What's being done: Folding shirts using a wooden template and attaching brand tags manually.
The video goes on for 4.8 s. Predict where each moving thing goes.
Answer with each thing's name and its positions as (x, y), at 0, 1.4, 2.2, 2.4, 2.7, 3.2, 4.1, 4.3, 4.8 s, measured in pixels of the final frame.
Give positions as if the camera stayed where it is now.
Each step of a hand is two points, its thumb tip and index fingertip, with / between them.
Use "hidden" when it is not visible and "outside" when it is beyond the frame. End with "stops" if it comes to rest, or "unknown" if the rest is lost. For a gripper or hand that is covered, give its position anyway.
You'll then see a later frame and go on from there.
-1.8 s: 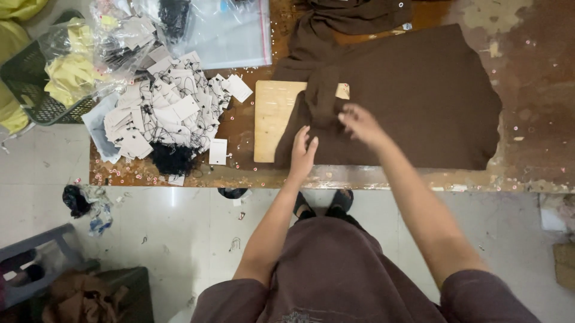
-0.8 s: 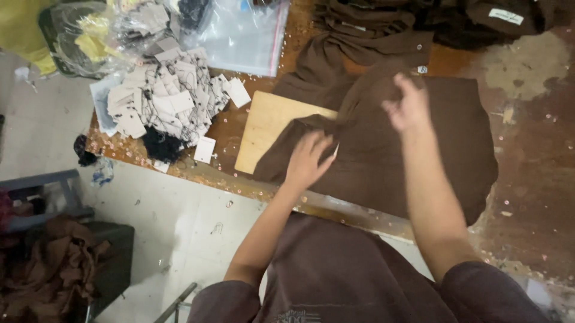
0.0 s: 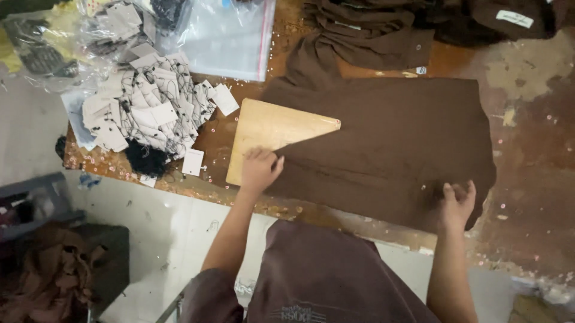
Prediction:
brown long-sleeved shirt: (377, 144) (351, 161) (335, 185) (343, 178) (339, 184) (354, 169) (369, 177) (374, 180) (362, 191)
left hand: (281, 156)/(273, 161) (277, 166)/(273, 158) (272, 182)/(277, 175) (269, 182)/(266, 167) (285, 188)/(281, 172) (350, 197)/(335, 181) (457, 255)/(461, 233) (455, 252)/(458, 233) (395, 229)/(388, 225)
right hand: (447, 185)/(468, 181) (374, 92)/(384, 99) (317, 129)/(338, 113) (317, 158)/(329, 136) (306, 154)/(314, 139) (423, 183)/(428, 163) (470, 175)/(475, 164) (473, 177)/(472, 167) (450, 210)/(438, 199)

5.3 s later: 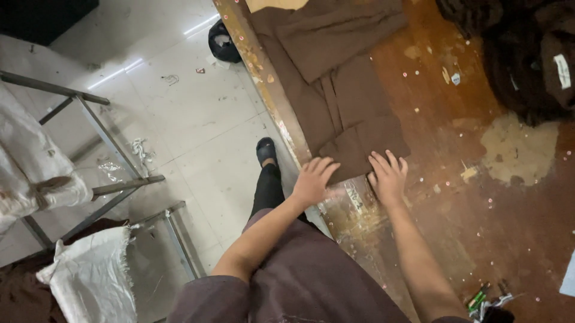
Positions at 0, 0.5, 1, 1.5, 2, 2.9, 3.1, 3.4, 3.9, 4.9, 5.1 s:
brown long-sleeved shirt: (337, 90) (316, 44) (306, 25) (304, 22) (305, 54) (297, 44) (297, 49) (300, 56) (301, 49) (302, 51) (292, 25)
wooden folding board: (277, 4) (277, 4) outside (324, 100) (310, 123) (323, 109) (319, 112) (324, 119) (406, 133) stops
left hand: (337, 187)/(335, 163) (275, 31)/(279, 38) outside/(239, 4) (249, 54)/(249, 53) (257, 57)/(252, 53) (272, 87)/(268, 72) (266, 97)/(259, 92) (275, 99)/(265, 97) (279, 101)/(274, 102) (274, 91)/(269, 92) (256, 58)/(253, 60)
right hand: (373, 172)/(370, 159) (324, 6)/(327, 8) outside (366, 23)/(363, 16) (307, 87)/(313, 67) (339, 96)/(354, 93) (356, 76)/(368, 71) (349, 71)/(359, 64) (364, 90)/(367, 96) (331, 74)/(348, 59) (285, 35)/(300, 23)

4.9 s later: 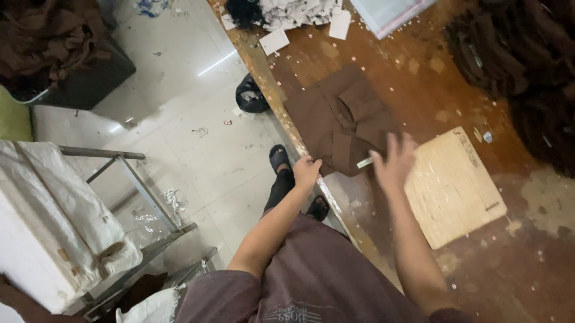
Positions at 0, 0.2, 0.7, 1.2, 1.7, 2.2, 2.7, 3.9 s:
brown long-sleeved shirt: (341, 121) (333, 102) (331, 63) (324, 53) (325, 67) (334, 118) (343, 126) (342, 125)
white paper hang tag: hidden hidden hidden (304, 9) (344, 64) (364, 143) (352, 175) (400, 196)
left hand: (320, 160)/(314, 159) (303, 134)/(298, 134) (288, 82)/(285, 85) (282, 77)/(279, 83) (290, 93)/(287, 97) (307, 154)/(304, 154) (353, 177)/(349, 172) (351, 168)/(350, 163)
right hand: (377, 150)/(392, 136) (332, 117)/(344, 104) (314, 30)/(317, 29) (301, 11)/(301, 16) (355, 67)/(357, 69) (374, 145)/(375, 150) (364, 173)/(364, 174) (359, 174)/(358, 180)

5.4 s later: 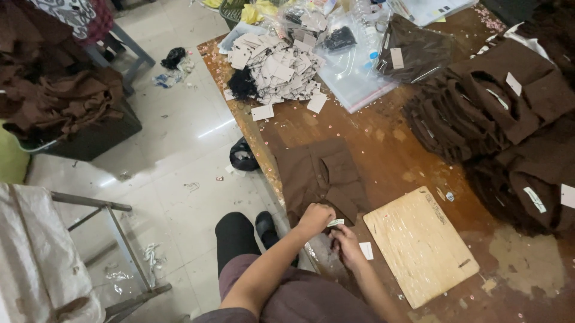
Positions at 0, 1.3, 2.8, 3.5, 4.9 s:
white paper hang tag: (365, 250) (340, 235) stops
left hand: (332, 216)/(331, 219) (335, 213)/(338, 193) (334, 220)/(342, 203) stops
right hand: (333, 232)/(332, 227) (344, 223)/(341, 221) (341, 218)/(340, 217) (341, 219)/(340, 218) (346, 224)/(345, 225)

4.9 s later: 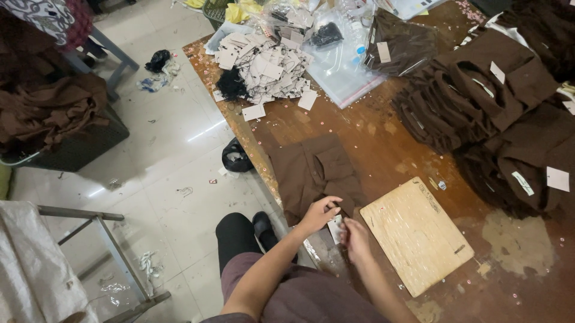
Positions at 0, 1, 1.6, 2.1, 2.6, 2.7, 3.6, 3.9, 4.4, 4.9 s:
brown long-sleeved shirt: (317, 178) (311, 179) (320, 156) (319, 152) (325, 170) (324, 171) (545, 7) (499, 52) (506, 43) hidden
white paper hang tag: (336, 230) (325, 189) (326, 169) (323, 164) (324, 189) (324, 190) (514, 73) (503, 87) (509, 86) hidden
left hand: (338, 210)/(341, 201) (320, 216)/(321, 206) (299, 204)/(306, 189) (300, 194)/(303, 181) (296, 186)/(285, 172) (299, 183)/(280, 171) (501, 7)/outside (484, 44)/(463, 40) (416, 69)/(415, 65) (254, 207)/(250, 190)
right hand: (343, 219)/(343, 220) (334, 184)/(330, 166) (338, 193)/(348, 179) (330, 195)/(340, 180) (343, 209)/(356, 204) (349, 200)/(361, 201) (572, 61)/outside (505, 89)/(519, 89) (472, 146)/(485, 142) (255, 212)/(253, 191)

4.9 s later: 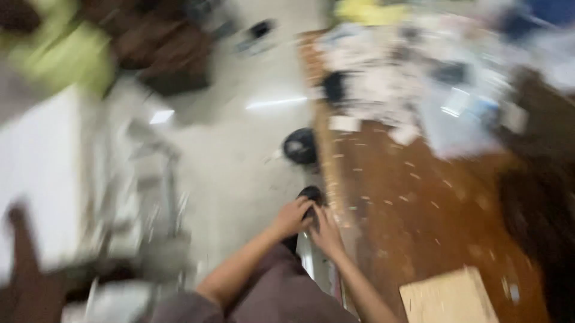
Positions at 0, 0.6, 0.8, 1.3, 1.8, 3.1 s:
brown long-sleeved shirt: (22, 301) (22, 301) (22, 301) outside outside outside
left hand: (310, 225)/(313, 208) outside outside outside outside outside
right hand: (309, 230)/(315, 210) outside outside outside outside outside

